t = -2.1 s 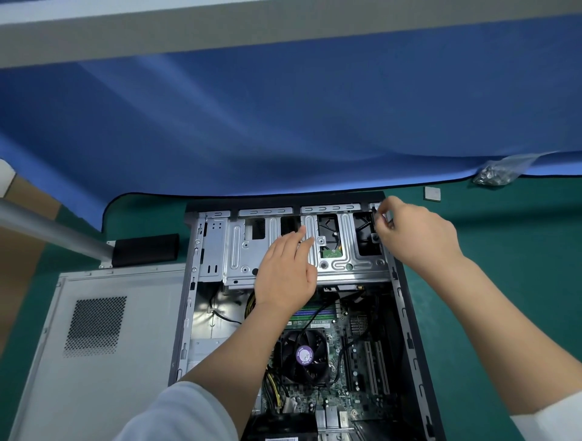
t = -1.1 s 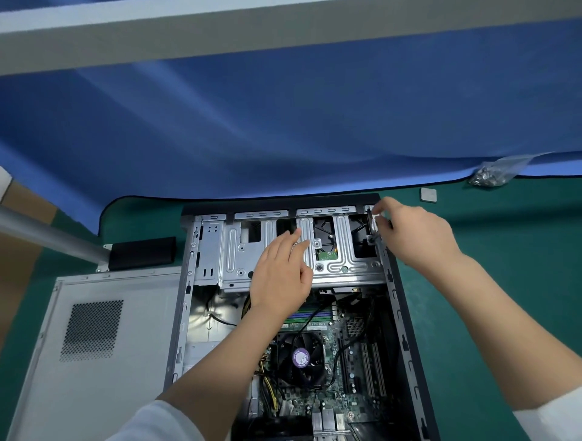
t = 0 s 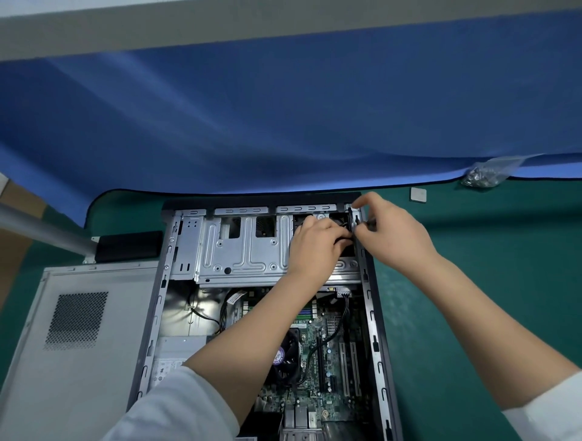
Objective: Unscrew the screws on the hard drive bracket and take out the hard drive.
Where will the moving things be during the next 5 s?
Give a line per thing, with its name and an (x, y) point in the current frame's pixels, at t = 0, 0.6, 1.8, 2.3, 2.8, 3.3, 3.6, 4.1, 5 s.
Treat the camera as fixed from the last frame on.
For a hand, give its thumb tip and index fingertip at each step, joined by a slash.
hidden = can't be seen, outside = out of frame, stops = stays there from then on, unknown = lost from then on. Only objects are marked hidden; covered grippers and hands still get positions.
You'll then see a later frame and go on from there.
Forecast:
slim silver screwdriver: (360, 221) (369, 222) (356, 218) (358, 219) (363, 217) (356, 223) (278, 219) (201, 222) (213, 216)
small metal screw: hidden hidden hidden hidden hidden (326, 228) (272, 238) (210, 239) (176, 248)
left hand: (348, 237)/(348, 231) (348, 237)/(349, 235) (349, 241)/(347, 231) (350, 237)/(349, 228) (347, 237)/(343, 228) (323, 231)/(320, 228) (265, 245)/(261, 243) (192, 242)/(186, 239) (161, 249)/(163, 248)
right hand: (361, 221)/(353, 204) (362, 221)/(355, 214) (354, 211)/(350, 207) (354, 208)/(354, 210) (355, 221)/(345, 217) (347, 206)/(338, 214) (264, 239)/(259, 237) (192, 246)/(191, 241) (213, 239)/(210, 235)

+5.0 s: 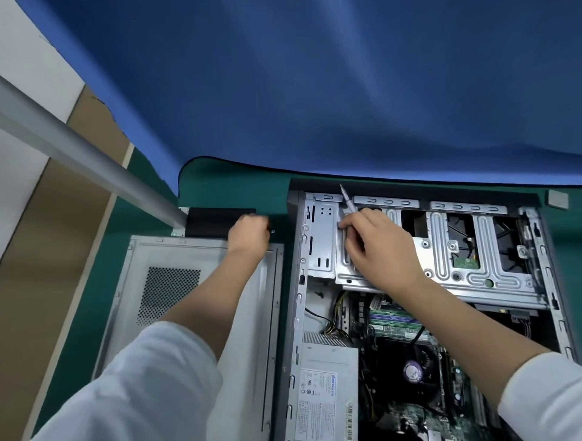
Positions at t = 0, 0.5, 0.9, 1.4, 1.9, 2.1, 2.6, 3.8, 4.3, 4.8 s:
slim silver screwdriver: (350, 205) (352, 204) (444, 247) (525, 259) (508, 270) (508, 270) (505, 275) (484, 262) (485, 250) (482, 253)
left hand: (259, 231)/(259, 229) (257, 225)/(263, 218) (354, 269)/(362, 260) (432, 290)/(422, 251) (429, 295)/(423, 253) (429, 294)/(424, 254) (430, 294)/(422, 252) (430, 293)/(420, 252) (446, 277)/(454, 247) (453, 278)/(454, 264)
right hand: (349, 232)/(342, 227) (349, 233)/(341, 226) (428, 260)/(424, 257) (508, 255)/(495, 257) (501, 259)/(488, 276) (499, 261)/(490, 276) (497, 265)/(496, 278) (473, 266)/(470, 274) (483, 247)/(480, 244) (477, 242)/(476, 236)

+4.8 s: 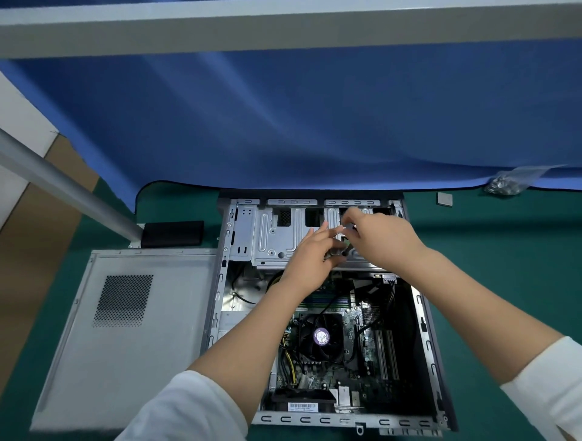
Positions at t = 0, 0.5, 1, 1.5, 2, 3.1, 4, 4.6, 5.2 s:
slim silver screwdriver: (350, 230) (346, 231) (346, 233) (348, 231) (349, 234) (352, 232) (356, 232) (372, 228) (377, 239)
right hand: (343, 221)/(347, 219) (346, 226)/(336, 221) (343, 229)/(338, 225) (345, 221)/(347, 220) (344, 226)/(349, 223) (347, 222)/(346, 221) (346, 239)/(342, 234) (360, 226)/(353, 229) (366, 223)/(357, 240)

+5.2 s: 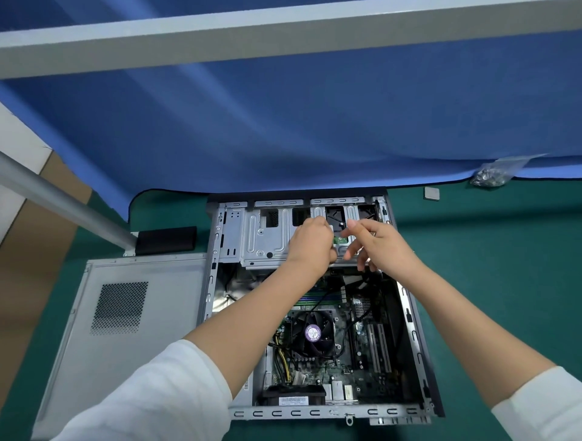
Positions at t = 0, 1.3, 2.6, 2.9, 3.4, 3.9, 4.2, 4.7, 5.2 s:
slim silver screwdriver: (359, 235) (287, 234) (235, 212) (231, 208) (185, 215) (205, 278) stops
small metal screw: hidden (279, 244) (210, 188) (210, 188) (210, 188) (210, 188) (210, 188) (210, 188) (215, 189)
left hand: (327, 249)/(326, 241) (270, 232)/(271, 233) (201, 245)/(202, 244) (197, 232)/(201, 229) (180, 201)/(194, 210) (209, 269)/(198, 275) (214, 268)/(202, 269) (198, 223)/(202, 222) (219, 190)/(219, 189)
right hand: (347, 219)/(340, 236) (273, 247)/(275, 242) (235, 233)/(234, 232) (237, 223)/(230, 224) (197, 228)/(205, 216) (245, 233)/(243, 232) (246, 235)/(243, 231) (260, 226)/(255, 222) (255, 228)/(252, 225)

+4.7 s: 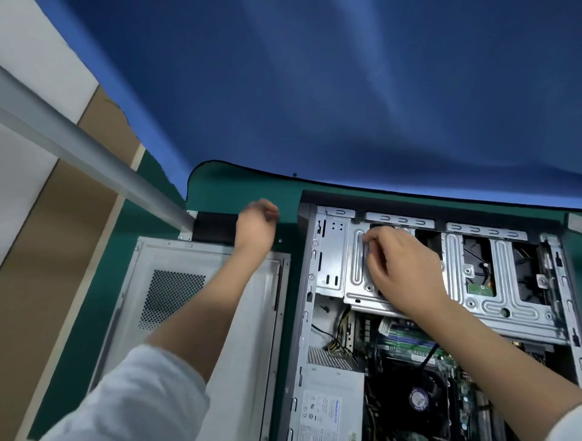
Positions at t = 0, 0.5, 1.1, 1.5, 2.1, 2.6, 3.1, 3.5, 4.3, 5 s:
small metal screw: (295, 175) (293, 174) (280, 213) (270, 241) hidden hidden hidden hidden hidden hidden
hard drive with green circuit board: (503, 275) (503, 275) (503, 275) (503, 275) (503, 275) (503, 275) (503, 275) (497, 285) (503, 376) (405, 357)
left hand: (271, 217)/(275, 216) (295, 175)/(294, 173) (272, 220)/(273, 220) (267, 244)/(265, 241) (332, 284)/(335, 278) (430, 375)/(423, 362) (462, 348)/(443, 329) (477, 331)/(452, 319) (490, 384)/(468, 359) (452, 407)/(414, 373)
right hand: (371, 249)/(364, 242) (366, 253)/(359, 245) (367, 254)/(361, 245) (368, 252)/(361, 244) (387, 285)/(379, 280) (538, 398)/(537, 370) (536, 367)/(536, 363) (547, 384)/(543, 363) outside (515, 380)/(514, 405)

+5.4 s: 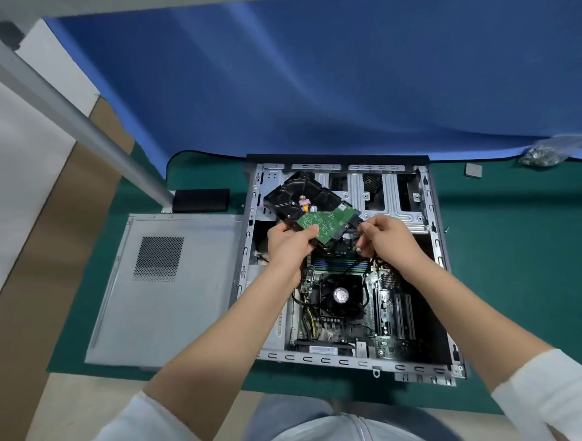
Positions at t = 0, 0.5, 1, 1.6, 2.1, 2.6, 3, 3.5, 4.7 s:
black drive cable: (368, 266) (382, 250) (394, 250) (396, 248) (390, 258) (393, 253) (392, 258) stops
left hand: (319, 227)/(302, 223) (334, 187)/(331, 180) (354, 190)/(343, 192) stops
right hand: (364, 224)/(358, 232) (358, 201)/(358, 217) (364, 205)/(365, 219) (364, 200)/(366, 218) (364, 203)/(364, 223) (364, 198)/(364, 219) (368, 207)/(365, 217) (363, 198)/(361, 214) (368, 202)/(372, 220)

